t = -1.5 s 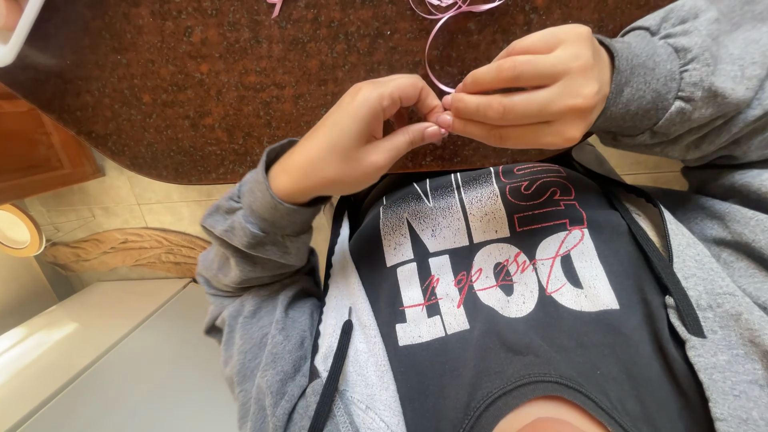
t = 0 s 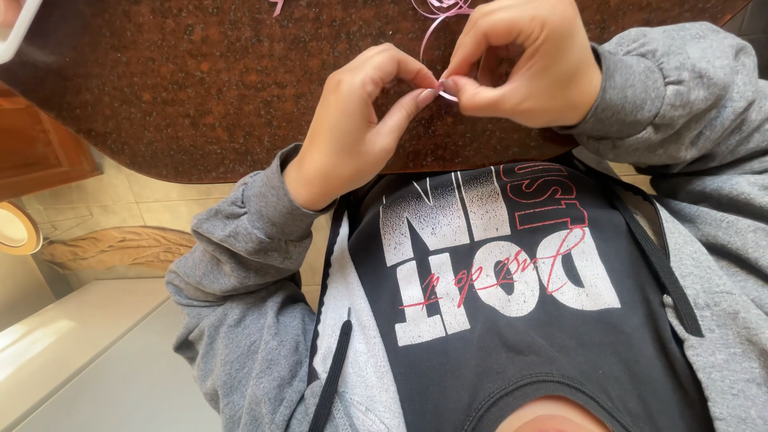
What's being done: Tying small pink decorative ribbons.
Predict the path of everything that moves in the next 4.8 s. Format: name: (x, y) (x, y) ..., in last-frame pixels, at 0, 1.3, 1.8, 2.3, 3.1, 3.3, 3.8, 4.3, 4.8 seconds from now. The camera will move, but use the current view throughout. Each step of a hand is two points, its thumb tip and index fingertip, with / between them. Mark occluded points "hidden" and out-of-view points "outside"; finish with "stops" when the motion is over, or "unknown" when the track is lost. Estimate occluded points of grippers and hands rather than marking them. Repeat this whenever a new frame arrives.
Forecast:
thin pink ribbon: (442, 89) (432, 81) (447, 75) (446, 79) (448, 73) (442, 73) (444, 66) stops
left hand: (432, 89)/(429, 92) (433, 88)/(424, 97) (434, 84)/(446, 79) (448, 85)/(445, 81) (437, 75)/(444, 82) (447, 81)/(442, 78) (440, 68)/(442, 67) (445, 72)/(454, 67) (442, 77)/(444, 63)
right hand: (441, 81)/(454, 80) (437, 78)/(444, 84) (442, 73)/(469, 75) (445, 73)/(470, 80) (446, 65)/(464, 70) (443, 70)/(465, 73) (444, 60)/(453, 63) (460, 54)/(477, 62) (450, 59)/(471, 66)

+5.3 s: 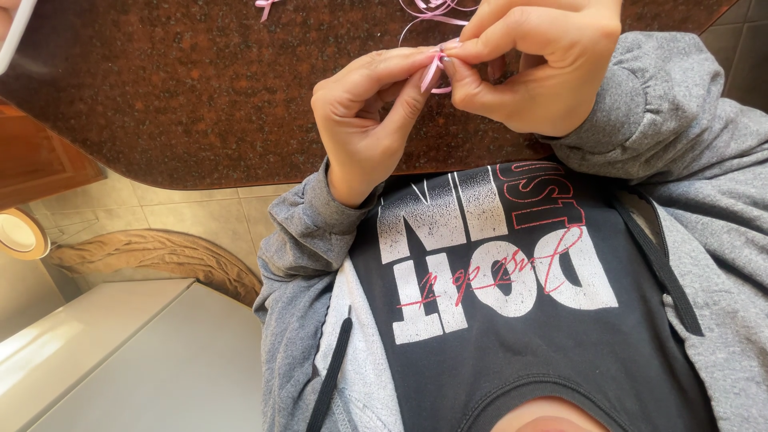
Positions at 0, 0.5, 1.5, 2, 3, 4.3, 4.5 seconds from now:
thin pink ribbon: (437, 59) (428, 56) (430, 69) (441, 65) (447, 65) (431, 74) (431, 69)
left hand: (433, 74)/(437, 57) (412, 63)/(424, 55) (413, 72)/(421, 82) (431, 86)/(427, 67) (437, 83)/(428, 52) (430, 84)/(428, 76) (417, 80)/(419, 68)
right hand: (440, 52)/(461, 59) (439, 51)/(445, 51) (436, 94)/(435, 24) (450, 60)/(452, 56) (452, 57)/(456, 58) (437, 72)/(434, 34) (438, 71)/(438, 20)

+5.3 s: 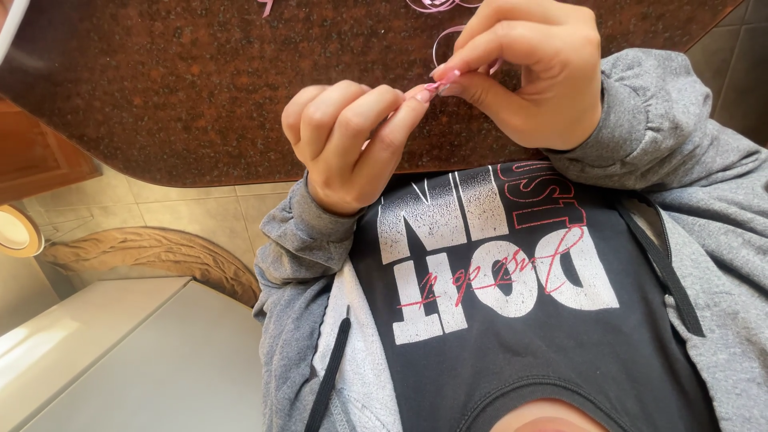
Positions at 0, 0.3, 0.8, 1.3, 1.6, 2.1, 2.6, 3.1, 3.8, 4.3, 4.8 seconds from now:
left hand: (417, 91)/(423, 91) (416, 93)/(417, 84) (421, 100)/(415, 108) (431, 95)/(433, 88) (427, 94)/(433, 87) (431, 95)/(433, 88) (437, 95)/(434, 87) (439, 100)/(434, 95) (428, 107)/(433, 91) (411, 101)/(423, 96) (411, 103)/(420, 99)
right hand: (435, 68)/(444, 73) (435, 78)/(437, 77) (437, 92)/(439, 97) (446, 81)/(449, 84) (445, 81)/(448, 84) (440, 83)/(448, 82) (437, 87)/(449, 87) (437, 92)/(458, 94) (434, 93)/(445, 89) (437, 90)/(442, 91) (429, 96)/(439, 90)

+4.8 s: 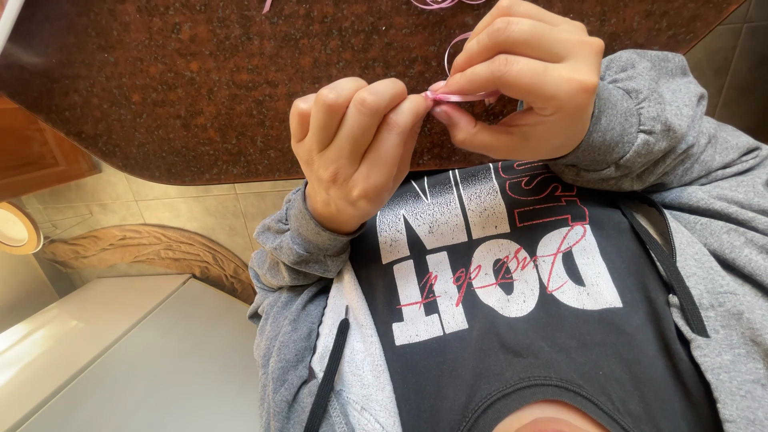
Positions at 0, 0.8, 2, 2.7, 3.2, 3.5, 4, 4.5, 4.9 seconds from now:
thin pink ribbon: (442, 95) (465, 143) (451, 88) (438, 81) (439, 82) (443, 82) (452, 88) (441, 73) (440, 71)
left hand: (414, 102)/(423, 99) (462, 168)/(452, 161) (434, 102)/(437, 98) (428, 103)/(418, 78) (433, 101)/(400, 47) (437, 104)/(400, 61) (438, 110)/(409, 78) (428, 81)/(430, 75) (427, 76)/(430, 75)
right hand: (431, 95)/(442, 90) (459, 159)/(464, 155) (451, 95)/(455, 86) (453, 66)/(457, 70) (431, 89)/(441, 77) (445, 74)/(451, 75) (456, 81)/(452, 88) (442, 80)/(445, 72) (439, 82)/(452, 74)

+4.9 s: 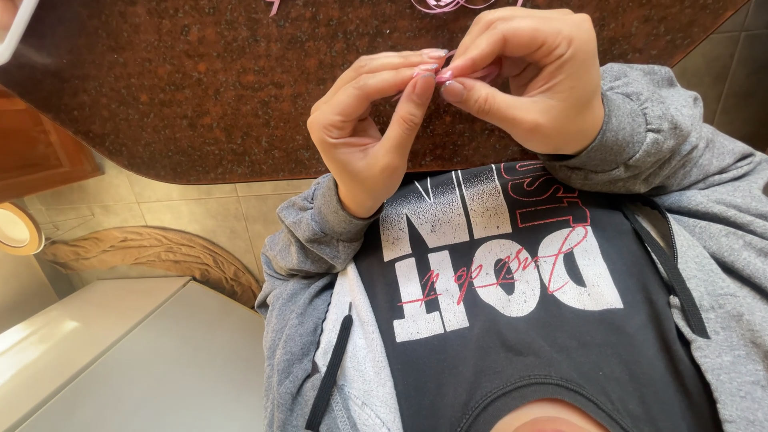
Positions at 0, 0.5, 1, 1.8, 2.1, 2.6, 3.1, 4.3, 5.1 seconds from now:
thin pink ribbon: (442, 74) (448, 84) (445, 75) (453, 80) (452, 92) (466, 132) (510, 125) (495, 53) outside
left hand: (429, 79)/(432, 78) (431, 86)/(433, 94) (435, 91)/(431, 83) (443, 93)/(438, 97) (453, 105)/(442, 87) (464, 143)/(464, 131) (499, 137)/(500, 135) (484, 63)/(488, 64) outside
right hand: (440, 86)/(452, 78) (458, 70)/(468, 74) (447, 71)/(455, 70) (453, 75)/(456, 81) (453, 87)/(458, 92) (469, 138)/(475, 142) (509, 140)/(510, 139) (497, 67)/(500, 78) outside

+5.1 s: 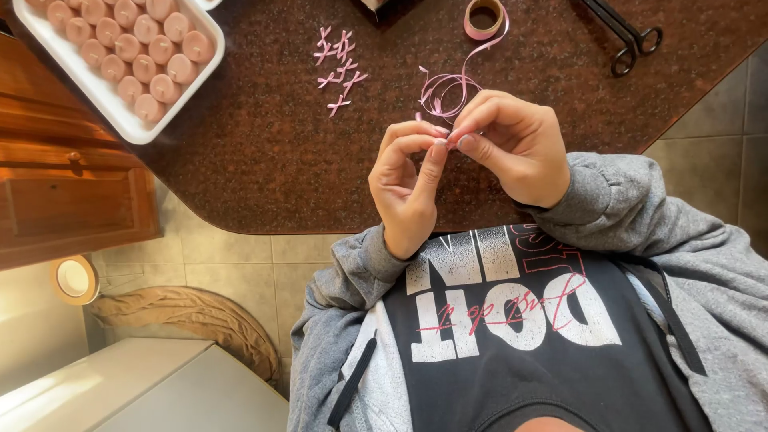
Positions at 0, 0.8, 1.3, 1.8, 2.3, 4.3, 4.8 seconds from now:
black wick-trimmer scissors: (614, 24) (614, 24) (614, 24) (614, 24) (614, 24) (632, 57) (616, 59)
left hand: (439, 147)/(443, 149) (448, 147)/(445, 141) (449, 153)/(449, 137) (431, 148)/(433, 149) (439, 150)/(440, 146) (423, 148)/(426, 147) (425, 149)/(431, 148)
right hand: (459, 138)/(457, 140) (461, 134)/(460, 100) (452, 150)/(448, 106) (445, 145)/(453, 106) (452, 140)/(450, 138) (649, 48)/(668, 73) unknown

